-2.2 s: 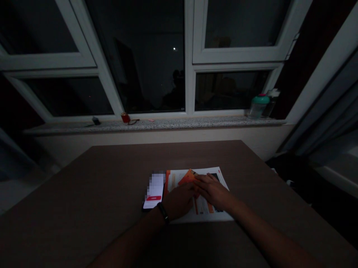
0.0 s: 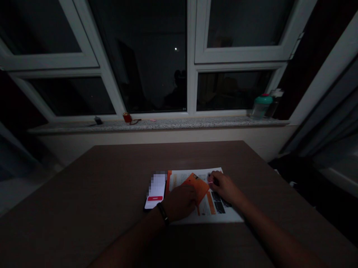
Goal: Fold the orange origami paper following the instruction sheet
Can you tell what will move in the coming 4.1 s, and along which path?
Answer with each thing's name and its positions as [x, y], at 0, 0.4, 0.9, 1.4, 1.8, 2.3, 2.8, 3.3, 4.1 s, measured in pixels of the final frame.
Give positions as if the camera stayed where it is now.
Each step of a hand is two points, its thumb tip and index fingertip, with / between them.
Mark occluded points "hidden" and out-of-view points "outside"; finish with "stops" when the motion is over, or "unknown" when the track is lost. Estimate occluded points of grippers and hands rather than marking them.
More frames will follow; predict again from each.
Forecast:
small pink stick tool: [211, 182] [205, 184] [204, 179] [203, 183] [202, 183] [203, 181] [202, 186] [201, 185] hidden
left hand: [193, 203]/[196, 205] [194, 203]/[195, 206] [194, 202]/[197, 204] [194, 202]/[199, 204] [193, 202]/[201, 202] [193, 201]/[201, 200] stops
right hand: [212, 183]/[211, 183] [206, 185]/[202, 185] [206, 180]/[204, 181] [205, 184]/[202, 184] [205, 186]/[202, 184] [206, 186]/[205, 186] [205, 189]/[202, 188] [204, 189]/[201, 188] [206, 190]/[204, 192]

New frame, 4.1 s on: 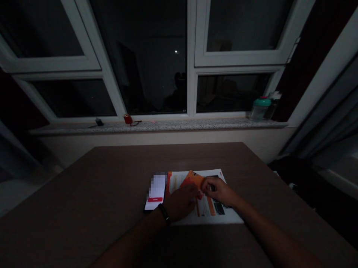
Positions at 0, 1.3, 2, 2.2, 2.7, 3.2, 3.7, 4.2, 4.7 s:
small pink stick tool: hidden [203, 193] [204, 188] [203, 186] [203, 190] [202, 188] [202, 193] [204, 184] [204, 183]

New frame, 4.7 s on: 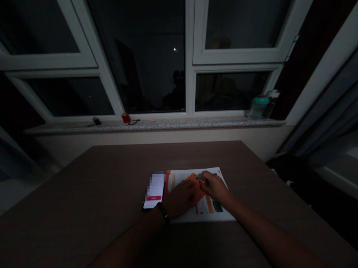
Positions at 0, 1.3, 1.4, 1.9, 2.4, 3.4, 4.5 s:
small pink stick tool: [202, 182] [204, 180] [204, 179] [202, 183] [199, 194] [200, 190] [207, 180]
left hand: [195, 203]/[196, 199] [198, 200]/[198, 197] [198, 200]/[198, 197] [196, 205]/[200, 190] [194, 196]/[201, 193] [193, 196]/[199, 191] [194, 194]/[191, 188]
right hand: [203, 184]/[205, 185] [206, 181]/[206, 184] [206, 180]/[206, 183] [202, 184]/[204, 186] [200, 197]/[203, 196] [200, 193]/[203, 192] [206, 182]/[208, 182]

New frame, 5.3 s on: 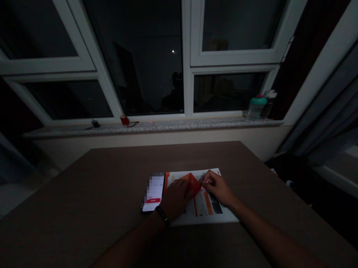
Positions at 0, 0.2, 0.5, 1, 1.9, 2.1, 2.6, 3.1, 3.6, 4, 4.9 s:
orange origami paper: [192, 185] [191, 184] [191, 183] [203, 186] [195, 186] [195, 187] [195, 190] [195, 191] [196, 194] [195, 194] [195, 190]
small pink stick tool: [208, 181] [207, 181] [206, 182] [208, 181] [203, 187] [203, 188] [209, 180] hidden hidden hidden hidden
left hand: [192, 191]/[192, 184] [196, 197]/[194, 184] [193, 190]/[195, 184] [202, 203]/[203, 189] [195, 198]/[198, 189] [193, 197]/[196, 191] [191, 197]/[193, 191] [196, 202]/[195, 191] [195, 201]/[194, 194] [194, 200]/[193, 191] [199, 203]/[197, 187]
right hand: [203, 183]/[207, 183] [203, 182]/[207, 182] [203, 184]/[206, 183] [206, 181]/[209, 181] [202, 188]/[204, 188] [203, 188]/[204, 188] [211, 181]/[209, 181] [206, 186]/[205, 189] [203, 192]/[205, 191] [200, 190]/[202, 191] [202, 190]/[196, 188]

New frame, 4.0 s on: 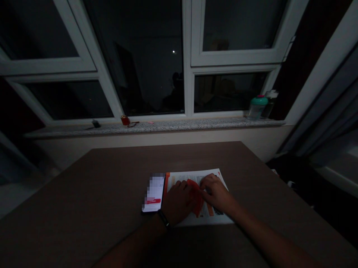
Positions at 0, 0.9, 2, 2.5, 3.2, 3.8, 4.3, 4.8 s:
left hand: [195, 201]/[194, 192] [199, 204]/[197, 188] [197, 207]/[198, 195] [198, 206]/[199, 193] [198, 207]/[200, 194] stops
right hand: [201, 191]/[202, 192] [203, 191]/[196, 188] [203, 187]/[197, 181] [203, 190]/[194, 184] stops

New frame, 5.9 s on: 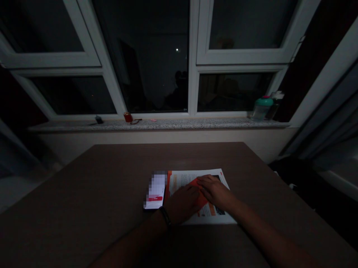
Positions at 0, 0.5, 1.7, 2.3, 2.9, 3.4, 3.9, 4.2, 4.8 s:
right hand: [202, 189]/[195, 183] [202, 191]/[195, 183] [205, 186]/[198, 182] [206, 186]/[198, 179] [203, 185]/[198, 179] [202, 184]/[199, 180] [201, 188]/[198, 179] [203, 191]/[197, 181] [205, 202]/[198, 182]

